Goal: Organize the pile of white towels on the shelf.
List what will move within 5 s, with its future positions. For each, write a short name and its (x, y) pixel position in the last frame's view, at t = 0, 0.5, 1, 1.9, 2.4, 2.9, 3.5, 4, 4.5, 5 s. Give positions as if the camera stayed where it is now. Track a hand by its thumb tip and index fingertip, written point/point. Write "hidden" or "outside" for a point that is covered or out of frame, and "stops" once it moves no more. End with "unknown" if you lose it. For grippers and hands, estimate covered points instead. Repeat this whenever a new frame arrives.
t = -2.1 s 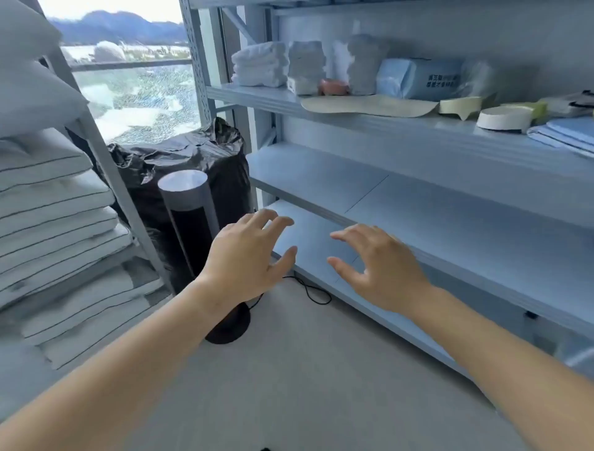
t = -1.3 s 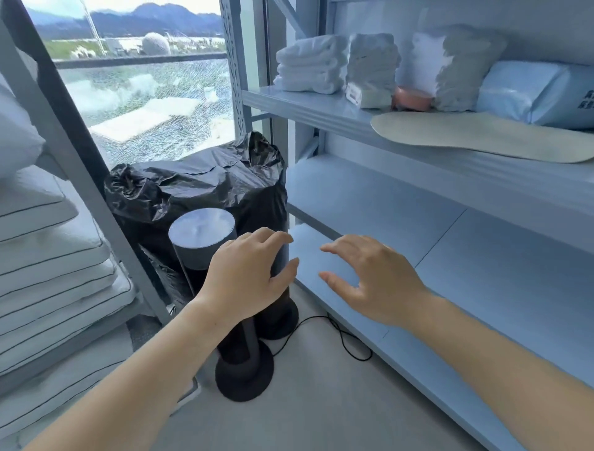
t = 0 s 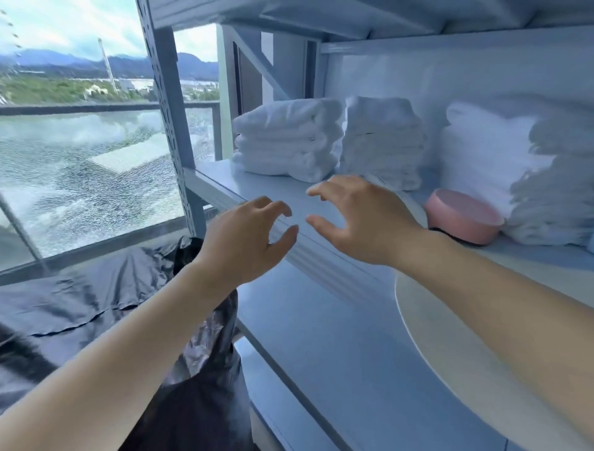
left hand: (296, 224)/(289, 212) (266, 170)/(266, 161) (265, 175)/(263, 164) (262, 165)/(264, 159) (258, 172)/(262, 168) (257, 178)/(267, 175) (269, 177)/(279, 172) (261, 159)/(272, 156) (252, 178)/(266, 132) (249, 171)/(271, 142)
right hand: (308, 216)/(308, 190) (277, 166)/(281, 151) (278, 170)/(279, 156) (297, 176)/(290, 168) (298, 172)/(291, 169) (305, 177)/(294, 164) (303, 179)/(299, 164) (294, 161)/(294, 137) (280, 166)/(272, 125) (283, 164)/(281, 130)

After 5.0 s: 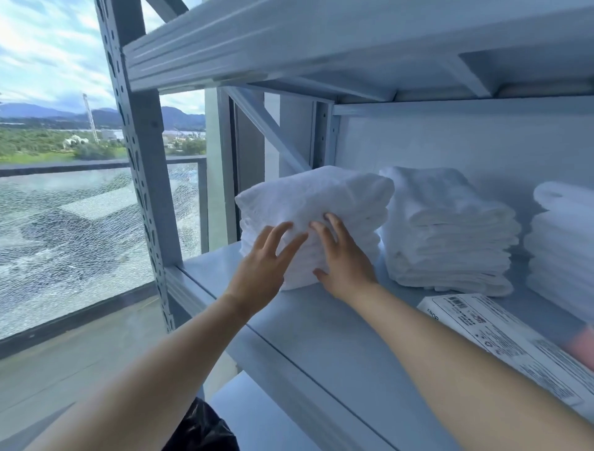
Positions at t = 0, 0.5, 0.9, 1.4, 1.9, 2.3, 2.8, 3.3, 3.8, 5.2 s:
stack of thick folded white towels: (312, 221) (311, 220) (298, 223) stops
short stack of folded white towels: (447, 231) (447, 231) (447, 231) (447, 231) (447, 229) (440, 230) (451, 227) (446, 227) (435, 226) (435, 226)
tall stack of folded white towels: (562, 249) (562, 249) (562, 249) (562, 249) (562, 249) (562, 249) (562, 249) (562, 249) (562, 249) outside
left hand: (267, 277)/(298, 236) (310, 281)/(319, 231) (331, 260)/(334, 217) (419, 253)/(422, 210) (443, 259)/(450, 202) (421, 267)/(442, 219) (407, 247)/(442, 218) (410, 240)/(433, 201) (566, 252)/outside outside
right hand: (316, 266)/(313, 220) (323, 264)/(328, 215) (345, 249)/(341, 211) (467, 241)/(460, 211) (471, 257)/(470, 198) (470, 269)/(460, 217) (474, 267)/(463, 223) (479, 262)/(475, 220) outside outside

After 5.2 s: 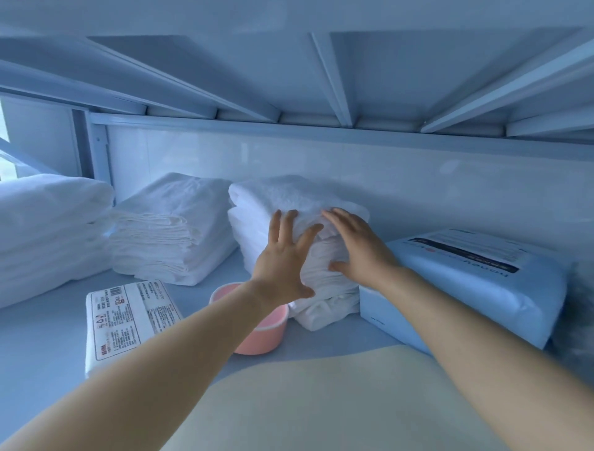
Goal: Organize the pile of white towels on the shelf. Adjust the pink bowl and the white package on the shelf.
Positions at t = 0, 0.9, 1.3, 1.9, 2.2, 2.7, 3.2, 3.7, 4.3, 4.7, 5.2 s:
tall stack of folded white towels: (302, 249) (306, 248) (301, 245) (295, 244) (292, 245) (280, 239) stops
white wipes package: (128, 321) (128, 321) (128, 321) (128, 321) (128, 321) (128, 321) (128, 321) (128, 321) (121, 341) (114, 334) (89, 296)
left hand: (314, 292)/(318, 222) (310, 304)/(329, 246) (275, 290)/(298, 224) (283, 290)/(299, 211) (276, 285)/(298, 215) (254, 273)/(274, 213) (247, 284)/(255, 245) (191, 320)/(187, 294) (96, 383)/(120, 334) (84, 388)/(112, 324) (65, 297)/(81, 264)
right hand: (328, 265)/(325, 208) (342, 262)/(337, 213) (331, 256)/(329, 206) (308, 273)/(306, 200) (305, 282)/(306, 204) (280, 278)/(289, 209) (268, 283)/(274, 242) (183, 329)/(190, 312) (138, 390)/(136, 328) (136, 361)/(128, 330) (111, 282)/(108, 260)

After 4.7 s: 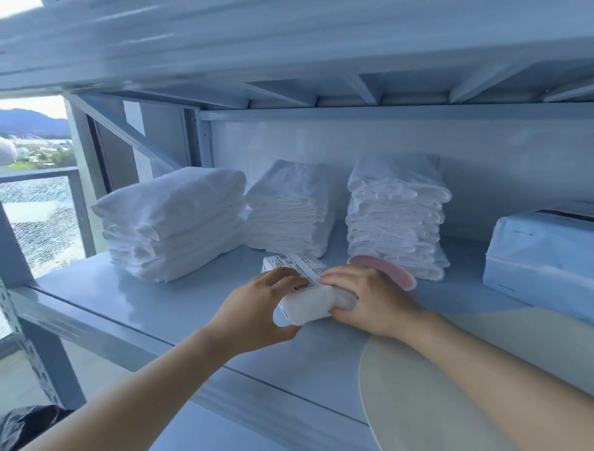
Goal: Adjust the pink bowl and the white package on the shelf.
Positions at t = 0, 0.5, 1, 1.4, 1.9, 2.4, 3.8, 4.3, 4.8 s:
white wipes package: (306, 289) (296, 258) (276, 262) (273, 258) (270, 257) (273, 283) (256, 280) stops
left hand: (303, 326)/(310, 281) (289, 258)/(286, 235) (259, 222)/(252, 193) (267, 266)/(241, 213) (264, 280)/(246, 221) (259, 282)/(265, 259) (376, 306)/(379, 274) (380, 284)/(372, 271) (398, 262)/(375, 256)
right hand: (331, 309)/(319, 286) (318, 247)/(313, 230) (284, 261)/(285, 217) (274, 274)/(278, 219) (270, 292)/(279, 234) (270, 286)/(273, 261) (398, 309)/(392, 285) (407, 284)/(400, 259) (423, 264)/(416, 246)

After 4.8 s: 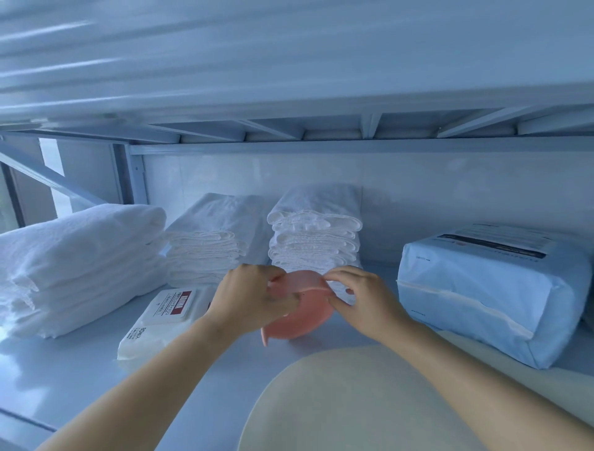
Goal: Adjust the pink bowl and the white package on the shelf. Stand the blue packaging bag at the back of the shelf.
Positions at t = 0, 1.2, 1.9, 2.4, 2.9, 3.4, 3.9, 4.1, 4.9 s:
pink bowl: (298, 305) (259, 306) (279, 320) (288, 322) (283, 321) stops
left hand: (293, 299)/(278, 292) (240, 276)/(245, 276) (261, 320)/(257, 323) (278, 309)/(286, 285) (391, 293)/(397, 272) (456, 290)/(457, 243) (458, 309)/(455, 254) (458, 309)/(456, 253) (422, 292)/(419, 260)
right hand: (326, 297)/(320, 278) (270, 323)/(279, 326) (295, 326)/(292, 328) (314, 323)/(309, 307) (428, 304)/(423, 291) (537, 315)/(525, 296) (536, 340)/(524, 318) (537, 340)/(525, 319) (530, 352)/(523, 320)

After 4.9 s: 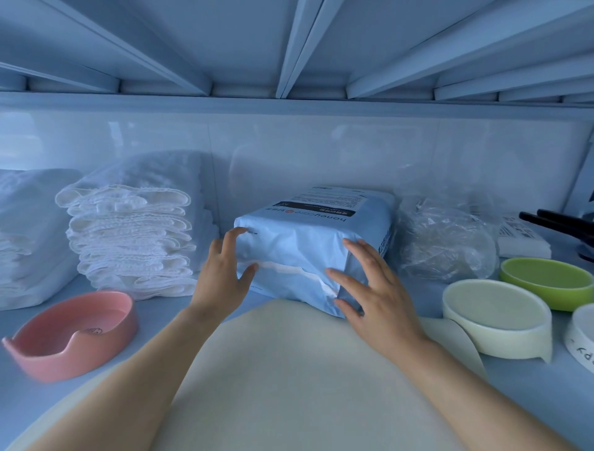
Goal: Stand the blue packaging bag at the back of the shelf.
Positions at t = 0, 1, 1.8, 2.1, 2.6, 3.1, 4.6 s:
blue pet pad packaging bag: (314, 246) (326, 244) (336, 216) (344, 213) (337, 207) (333, 196) (314, 197)
left hand: (254, 264)/(247, 231) (256, 255)/(262, 258) (281, 212)/(284, 212) (301, 217)/(311, 210) (294, 250)/(308, 204) (291, 234)/(291, 181) (283, 192)/(280, 125)
right hand: (338, 303)/(330, 277) (358, 288)/(349, 277) (366, 260)/(377, 202) (385, 262)/(377, 236) (378, 242)/(377, 211) (378, 245)/(384, 206) (356, 188)/(358, 130)

